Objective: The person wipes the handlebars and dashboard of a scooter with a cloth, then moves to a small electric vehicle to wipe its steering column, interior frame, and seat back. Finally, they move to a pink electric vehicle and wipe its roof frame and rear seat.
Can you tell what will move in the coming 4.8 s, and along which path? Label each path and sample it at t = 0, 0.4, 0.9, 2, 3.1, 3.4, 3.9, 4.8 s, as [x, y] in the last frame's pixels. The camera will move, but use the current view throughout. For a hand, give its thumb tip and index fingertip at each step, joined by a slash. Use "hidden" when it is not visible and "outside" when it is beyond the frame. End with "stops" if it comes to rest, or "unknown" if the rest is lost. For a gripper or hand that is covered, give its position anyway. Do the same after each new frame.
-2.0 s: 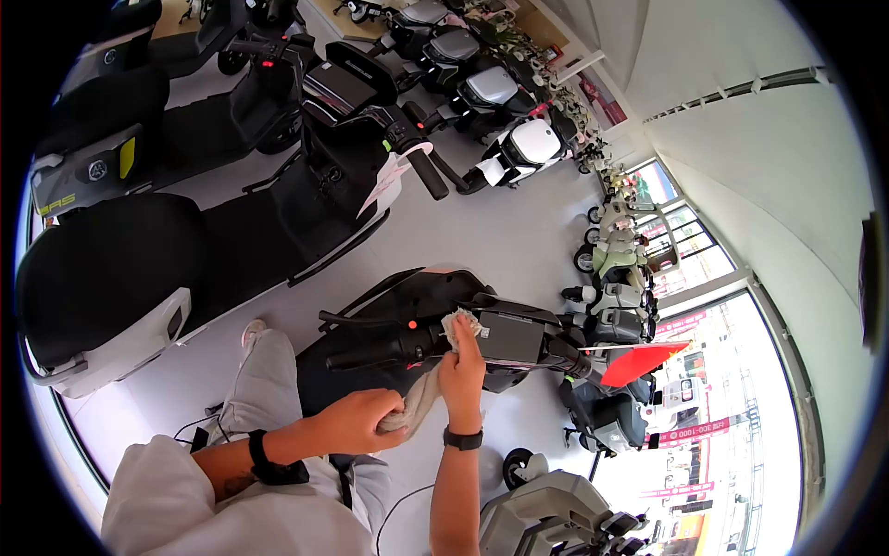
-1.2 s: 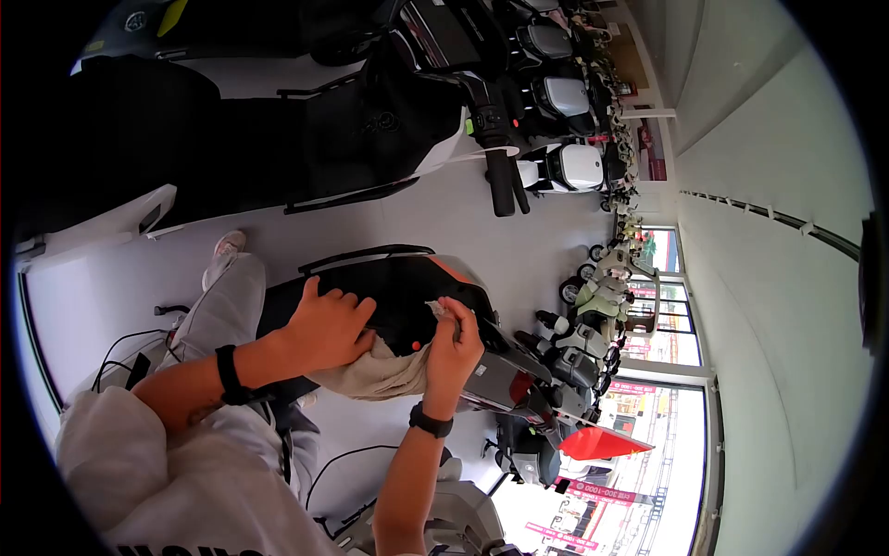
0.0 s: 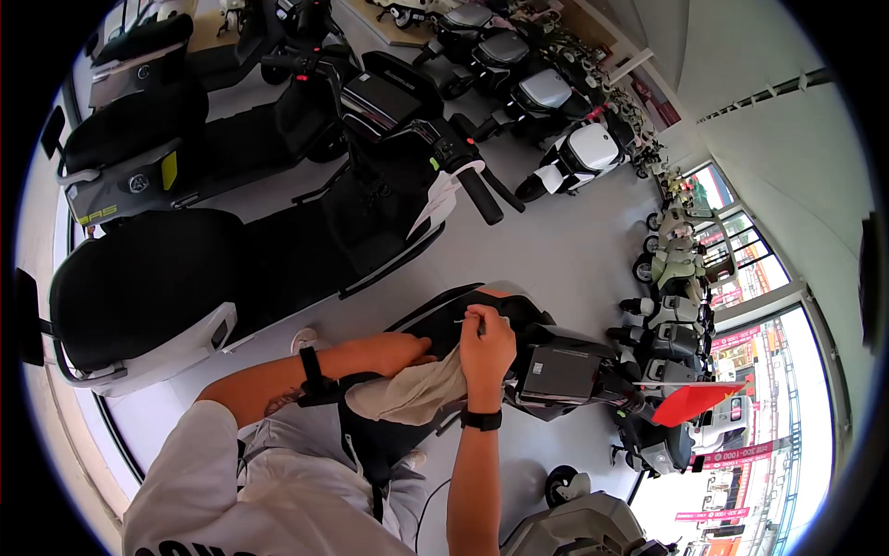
beige cleaning cloth: [411, 392] [411, 394] [411, 393] [407, 391] [432, 388] [440, 387] [440, 382] [446, 389]
left hand: [431, 358]/[412, 353] [403, 360]/[391, 350] [418, 348]/[405, 346] [399, 355]/[395, 344] [413, 403]/[404, 365] [421, 401]/[411, 369] [415, 402]/[404, 367] [414, 403]/[410, 373]
right hand: [473, 313]/[472, 308] [475, 322]/[475, 315] [479, 326]/[479, 319] [477, 325]/[478, 322] [472, 386]/[489, 363] [492, 362]/[505, 346] [488, 355]/[496, 337] [496, 360]/[504, 338]

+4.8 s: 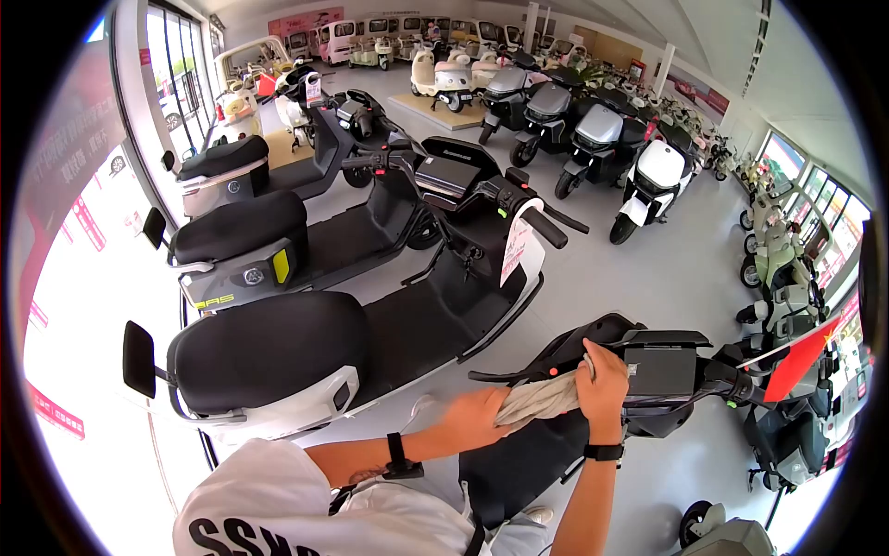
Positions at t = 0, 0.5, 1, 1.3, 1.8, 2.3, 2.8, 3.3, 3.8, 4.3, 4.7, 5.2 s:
beige cleaning cloth: [542, 399] [542, 404] [608, 441] [712, 434] [743, 426] [742, 431] [767, 408] [761, 374] [750, 402] [750, 393] [748, 385] [747, 358]
left hand: [514, 418]/[507, 387] [493, 424]/[511, 393] [580, 444]/[609, 428] [714, 417]/[736, 404] [738, 399]/[760, 382] [746, 410]/[759, 388] [763, 391]/[762, 384] [765, 385]/[757, 384] [753, 407]/[749, 398] [753, 407]/[747, 398] [754, 399]/[749, 411] [760, 375]/[758, 368]
right hand: [584, 363]/[589, 342] [588, 370]/[590, 350] [636, 409]/[644, 399] [711, 442]/[718, 432] [740, 444]/[750, 432] [732, 448]/[727, 452] [774, 410]/[769, 408] [756, 372]/[758, 360] [753, 392]/[747, 393] [756, 372]/[745, 375] [749, 370]/[744, 382] [739, 348]/[732, 353]

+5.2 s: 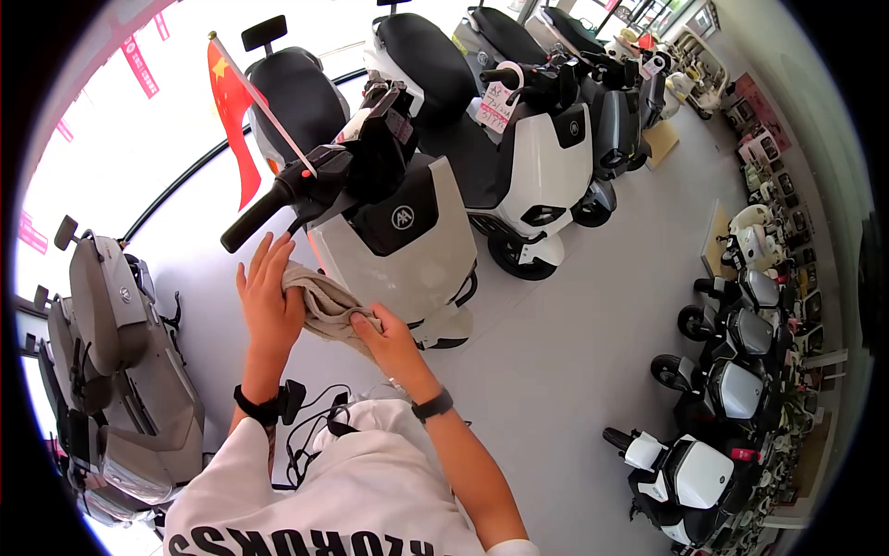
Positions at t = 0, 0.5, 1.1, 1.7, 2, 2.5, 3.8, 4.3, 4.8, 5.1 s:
beige cleaning cloth: [328, 304] [470, 316] [552, 229] [572, 183] [598, 201] [642, 129] [666, 122] [665, 109] [683, 111] [706, 122]
left hand: [284, 281]/[294, 242] [433, 301]/[430, 291] [522, 202]/[526, 203] [544, 167]/[546, 174] [556, 194]/[553, 201] [632, 120]/[624, 118] [659, 114]/[655, 114] [648, 99]/[645, 101] [672, 103]/[670, 103] [699, 119]/[699, 122]
right hand: [356, 315]/[358, 323] [507, 310]/[502, 305] [580, 236]/[575, 234] [597, 189]/[593, 190] [628, 183]/[624, 180] [657, 144]/[652, 137] [676, 131]/[673, 128] [679, 112]/[677, 110] [695, 115]/[693, 115] [710, 115]/[708, 116]

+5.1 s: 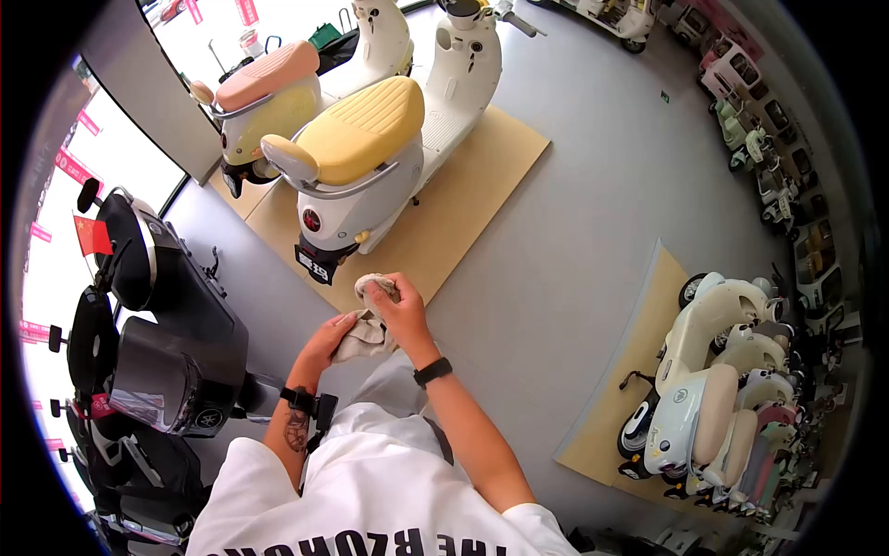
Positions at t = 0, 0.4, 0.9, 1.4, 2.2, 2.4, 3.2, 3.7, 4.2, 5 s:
beige cleaning cloth: [365, 331] [488, 179] [620, 152] [623, 98] [639, 52] [636, 43] [628, 20] [619, 10] [605, 0] [610, 1]
left hand: [351, 309]/[361, 311] [474, 190]/[473, 173] [616, 139]/[617, 149] [618, 90]/[622, 96] [639, 49]/[640, 51] [638, 41]/[636, 43] [629, 20]/[627, 19] [620, 9]/[618, 9] outside outside
right hand: [370, 283]/[376, 282] [467, 190]/[477, 193] [631, 139]/[632, 145] [628, 91]/[628, 92] [645, 54]/[646, 55] [640, 44]/[642, 45] [630, 20]/[631, 22] [621, 9]/[621, 11] outside [613, 2]/[613, 3]

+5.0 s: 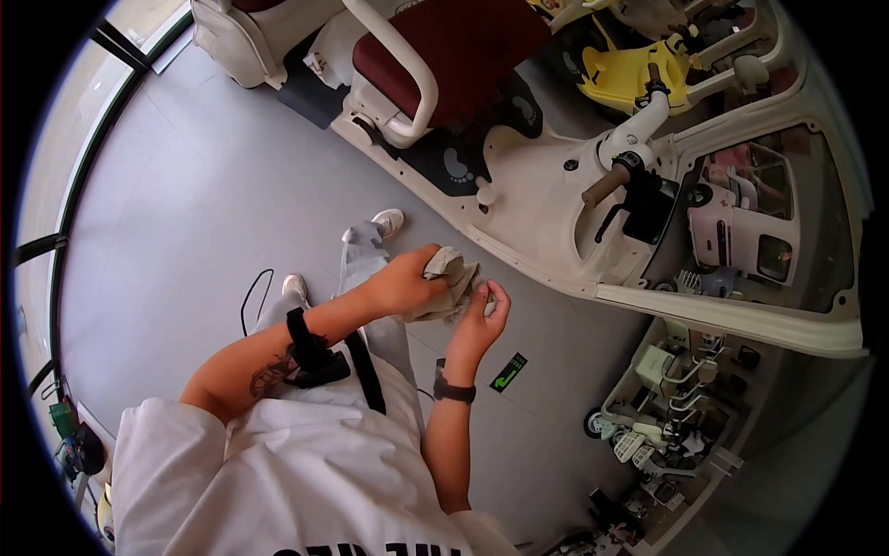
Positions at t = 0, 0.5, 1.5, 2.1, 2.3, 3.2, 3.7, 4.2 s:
beige cleaning cloth: [450, 285] [606, 179] [628, 145] [698, 124] [659, 97] [609, 48] [642, 110] [623, 93]
left hand: [444, 277]/[447, 260] [571, 185]/[572, 176] [638, 118]/[639, 131] [707, 111]/[709, 132] [664, 86]/[674, 101] [603, 49]/[616, 60] [654, 103]/[652, 126] [673, 93]/[682, 102]
right hand: [477, 282]/[482, 278] [652, 185]/[656, 189] [614, 181]/[621, 176] [682, 151]/[697, 157] [652, 114]/[662, 119] [630, 71]/[642, 80] [626, 168]/[636, 181] [628, 76]/[652, 105]

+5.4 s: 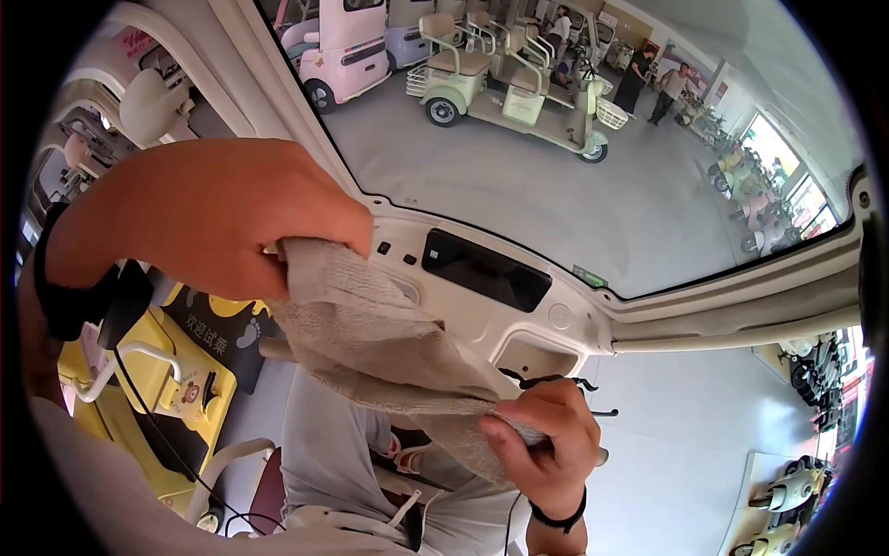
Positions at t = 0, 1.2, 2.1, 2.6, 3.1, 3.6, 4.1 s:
beige cleaning cloth: [389, 354] [404, 422] [354, 390] [393, 390] [377, 394] [395, 407] [425, 468]
left hand: [286, 310]/[340, 280] [390, 431]/[397, 414] [385, 405]/[393, 389] [376, 408]/[383, 390] [380, 404]/[386, 389] [378, 407]/[386, 389] [395, 442]/[409, 423]
right hand: [480, 420]/[503, 401] [433, 391]/[433, 373] [333, 392]/[335, 383] [404, 359]/[407, 347] [372, 372]/[379, 367] [423, 364]/[427, 355] [497, 467]/[498, 470]

